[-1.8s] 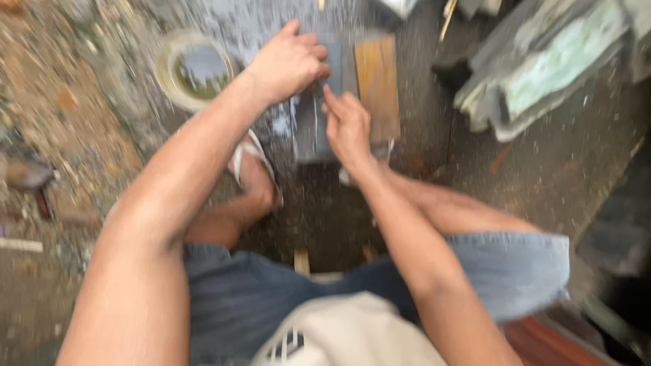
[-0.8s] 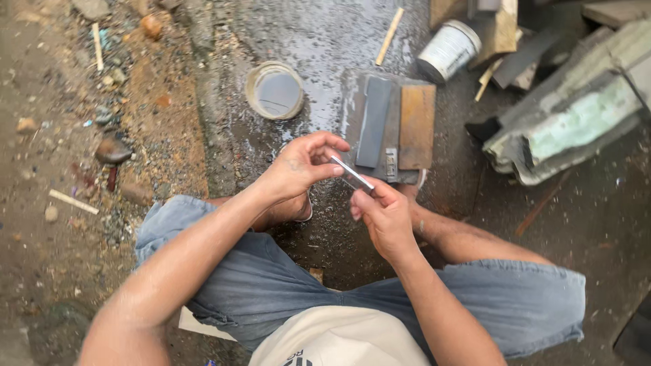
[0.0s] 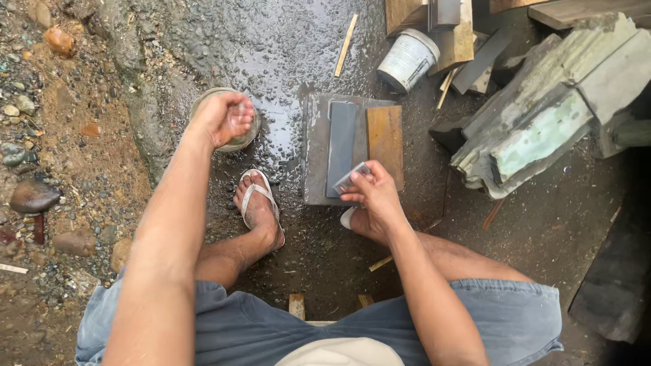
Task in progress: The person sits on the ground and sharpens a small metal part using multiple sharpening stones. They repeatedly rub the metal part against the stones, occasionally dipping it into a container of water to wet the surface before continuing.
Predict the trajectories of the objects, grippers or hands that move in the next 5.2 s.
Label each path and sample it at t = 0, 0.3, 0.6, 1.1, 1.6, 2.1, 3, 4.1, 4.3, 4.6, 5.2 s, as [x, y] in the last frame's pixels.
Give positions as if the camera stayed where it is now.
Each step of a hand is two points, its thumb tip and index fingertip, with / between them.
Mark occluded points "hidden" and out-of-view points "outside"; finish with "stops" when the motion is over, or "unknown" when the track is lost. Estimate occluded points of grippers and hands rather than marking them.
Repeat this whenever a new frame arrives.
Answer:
small slotted metal planer blade: [351, 179] [347, 151] [365, 151] [363, 175] [351, 177] [348, 178] [341, 188] [339, 191] [339, 191] [338, 195] [337, 197]
left hand: [248, 91]/[258, 102] [346, 137]/[355, 139] [330, 150]/[334, 135] [341, 183]/[342, 179] [330, 173]/[332, 166] [330, 167]/[340, 163] [342, 177]/[336, 178] [357, 195]/[339, 174] [360, 199]/[341, 173] [358, 200]/[339, 172] [354, 200]/[337, 171]
right hand: [352, 173]/[354, 172] [347, 152]/[344, 147] [376, 151]/[371, 144] [379, 182]/[371, 175] [361, 193]/[357, 181] [356, 195]/[355, 182] [353, 202]/[347, 193] [352, 206]/[347, 197] [350, 208]/[347, 198] [347, 210]/[344, 201] [346, 214]/[342, 203]

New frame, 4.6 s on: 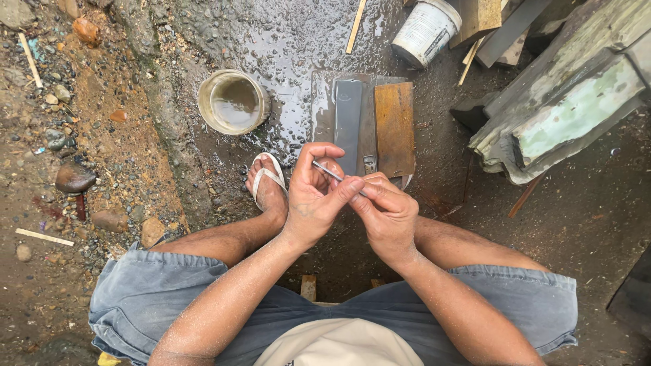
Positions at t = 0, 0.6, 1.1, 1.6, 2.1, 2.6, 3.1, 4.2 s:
small slotted metal planer blade: [338, 178] [336, 179] [336, 178] [412, 230] [442, 249] [547, 187] [547, 141] [560, 116]
left hand: [358, 183]/[339, 153] [354, 183]/[337, 152] [355, 179]/[337, 151] [404, 212]/[394, 202] [438, 227]/[425, 234] [525, 159]/[527, 146] [545, 126]/[568, 120] [530, 143]/[530, 145]
right hand: [348, 193]/[345, 184] [346, 197]/[342, 186] [347, 193]/[343, 182] [420, 249]/[432, 261] [452, 279]/[465, 253] [532, 201]/[534, 196] [532, 154]/[558, 138] [540, 153]/[558, 137]

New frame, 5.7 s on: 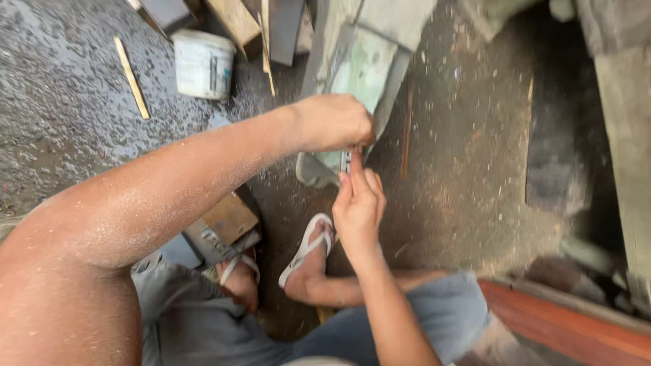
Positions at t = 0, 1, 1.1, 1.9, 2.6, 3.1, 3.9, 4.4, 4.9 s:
small slotted metal planer blade: [348, 158] [346, 156] [352, 105] [352, 130] [347, 150] [347, 152] [346, 153] [353, 105] [350, 142]
left hand: [356, 144]/[357, 138] [353, 123]/[353, 123] [354, 134]/[353, 132] [349, 114]/[351, 114] [347, 121]/[346, 121] [352, 141]/[349, 139] [356, 115]/[354, 113] [358, 83]/[349, 95] [346, 126]/[348, 124]
right hand: [351, 156]/[362, 121] [350, 156]/[359, 125] [353, 134]/[352, 132] [353, 143]/[364, 110] [355, 147]/[361, 123] [361, 136]/[366, 128] [352, 152]/[365, 119] [359, 127]/[364, 92] [364, 137]/[366, 121]

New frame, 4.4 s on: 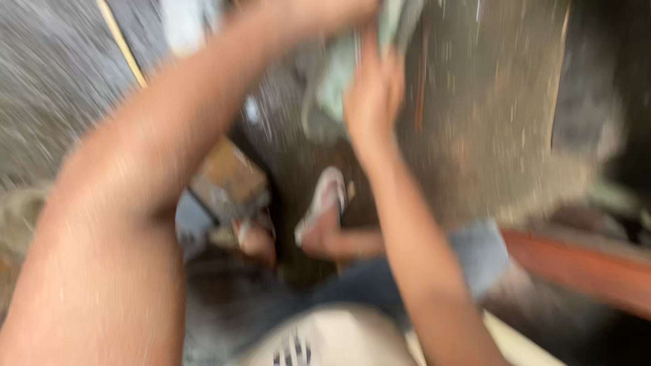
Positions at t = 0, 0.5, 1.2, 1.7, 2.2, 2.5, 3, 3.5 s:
small slotted metal planer blade: [360, 46] [359, 90] [355, 103] [354, 103] [354, 103] [353, 100] [356, 95] [359, 90]
left hand: [365, 18]/[355, 35] [353, 72]/[355, 70] [356, 85]/[361, 83] [360, 83]/[361, 77] [358, 70]/[359, 66] [350, 54]/[352, 55] [369, 68]/[360, 71] [365, 54]/[364, 47]
right hand: [368, 71]/[372, 28] [374, 83]/[376, 63] [361, 108]/[363, 83] [365, 78]/[368, 65] [363, 88]/[372, 77] [363, 81]/[364, 83] [370, 80]/[378, 70] [366, 91]/[374, 55]

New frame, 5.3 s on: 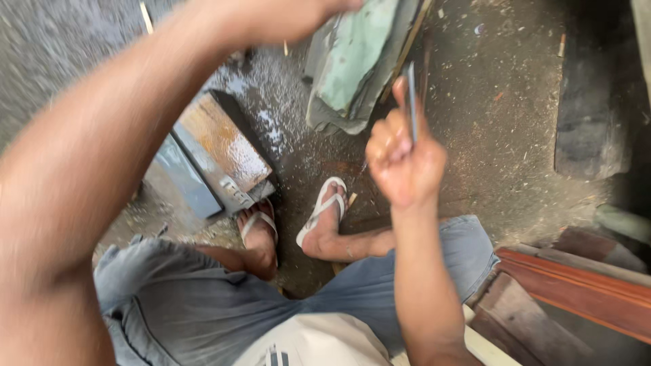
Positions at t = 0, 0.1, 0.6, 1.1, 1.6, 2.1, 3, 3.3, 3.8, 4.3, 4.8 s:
small slotted metal planer blade: [412, 104] [402, 143] [358, 221] [342, 220] [334, 217] [362, 218] [346, 226] [341, 223] [325, 217] [312, 208] [352, 163]
right hand: [409, 122]/[397, 86] [397, 167]/[387, 123] [355, 231]/[333, 207] [345, 239]/[326, 221] [350, 237]/[321, 206] [360, 237]/[382, 200] [345, 234]/[364, 203] [341, 233]/[358, 203] [326, 218]/[322, 196] [309, 197]/[303, 194] [362, 145]/[354, 146]

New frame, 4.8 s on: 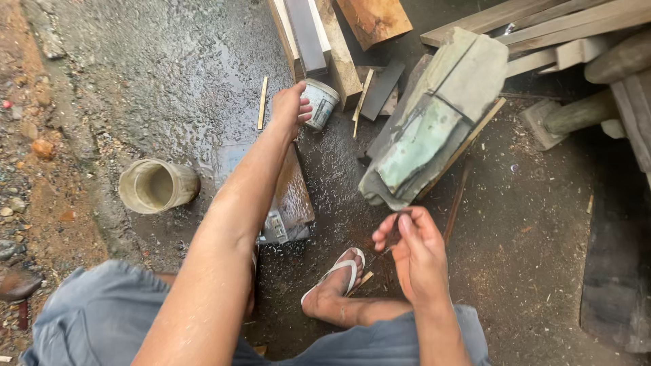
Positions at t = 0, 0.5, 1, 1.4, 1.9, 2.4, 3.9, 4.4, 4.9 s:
small slotted metal planer blade: [393, 232] [372, 241] [400, 242] [347, 247] [307, 222] [299, 211] hidden hidden hidden
long dark gray-brown sharpening stone: [303, 30] [306, 35] [354, 176] [298, 231] [276, 225] [270, 227] [275, 224] stops
left hand: [306, 79]/[304, 85] [311, 63]/[311, 69] [329, 214]/[332, 207] [304, 260]/[308, 254] [290, 251]/[292, 250] [294, 255]/[290, 254] [299, 258]/[295, 253] stops
right hand: [405, 220]/[398, 218] [381, 234]/[374, 231] [406, 235]/[404, 229] [341, 241]/[347, 233] [306, 225]/[306, 214] [300, 216]/[297, 211] [313, 216]/[301, 199] [314, 217]/[305, 201] [308, 217]/[299, 202]

